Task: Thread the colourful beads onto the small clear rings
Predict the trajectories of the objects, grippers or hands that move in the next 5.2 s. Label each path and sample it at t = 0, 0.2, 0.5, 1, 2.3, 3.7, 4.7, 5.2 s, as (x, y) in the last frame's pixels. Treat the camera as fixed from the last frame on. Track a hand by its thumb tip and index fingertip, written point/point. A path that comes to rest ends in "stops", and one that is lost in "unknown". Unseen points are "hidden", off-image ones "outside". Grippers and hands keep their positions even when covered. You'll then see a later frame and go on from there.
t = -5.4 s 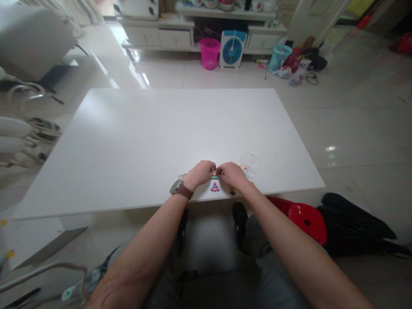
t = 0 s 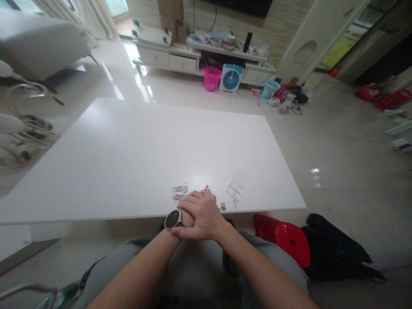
clear plastic compartment box: (236, 185) (236, 185) (233, 184) (229, 185) (223, 185) (222, 186) (226, 187) (226, 187)
right hand: (175, 225)/(179, 210) (208, 185)/(208, 184) (229, 193)/(228, 182) (229, 190)/(225, 182) (216, 186)/(219, 182) (214, 190)/(211, 183) (213, 192)/(210, 189) (212, 192)/(208, 190)

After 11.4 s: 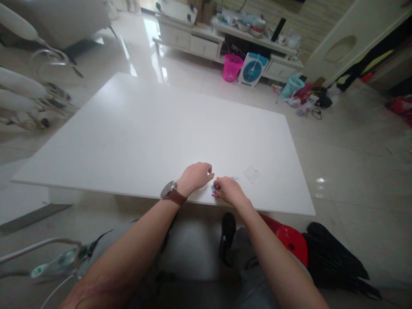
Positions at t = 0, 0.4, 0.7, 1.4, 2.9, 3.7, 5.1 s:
purple bead: (216, 187) (216, 187) (216, 186) (217, 177) (219, 169) (221, 168) hidden
left hand: (213, 174)/(210, 176) (213, 175)/(210, 176) (213, 175)/(210, 176) (212, 176)/(216, 175) (219, 169)/(221, 170) (219, 168)/(220, 167) (221, 169)/(220, 172)
right hand: (216, 191)/(217, 190) (215, 192)/(216, 191) (216, 190)/(216, 190) (218, 175)/(218, 176) (219, 169)/(219, 171) (221, 166)/(221, 172) (220, 170)/(219, 172)

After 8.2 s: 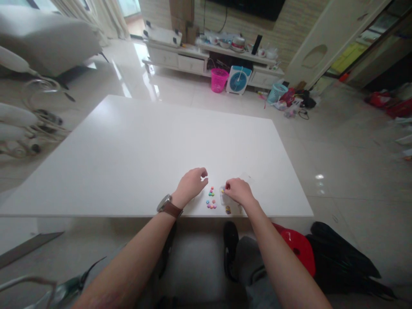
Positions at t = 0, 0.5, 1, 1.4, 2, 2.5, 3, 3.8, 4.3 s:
left hand: (205, 179)/(207, 178) (184, 185)/(189, 182) (203, 188)/(208, 186) (212, 190)/(216, 191) (204, 190)/(208, 194) (205, 187)/(207, 190) stops

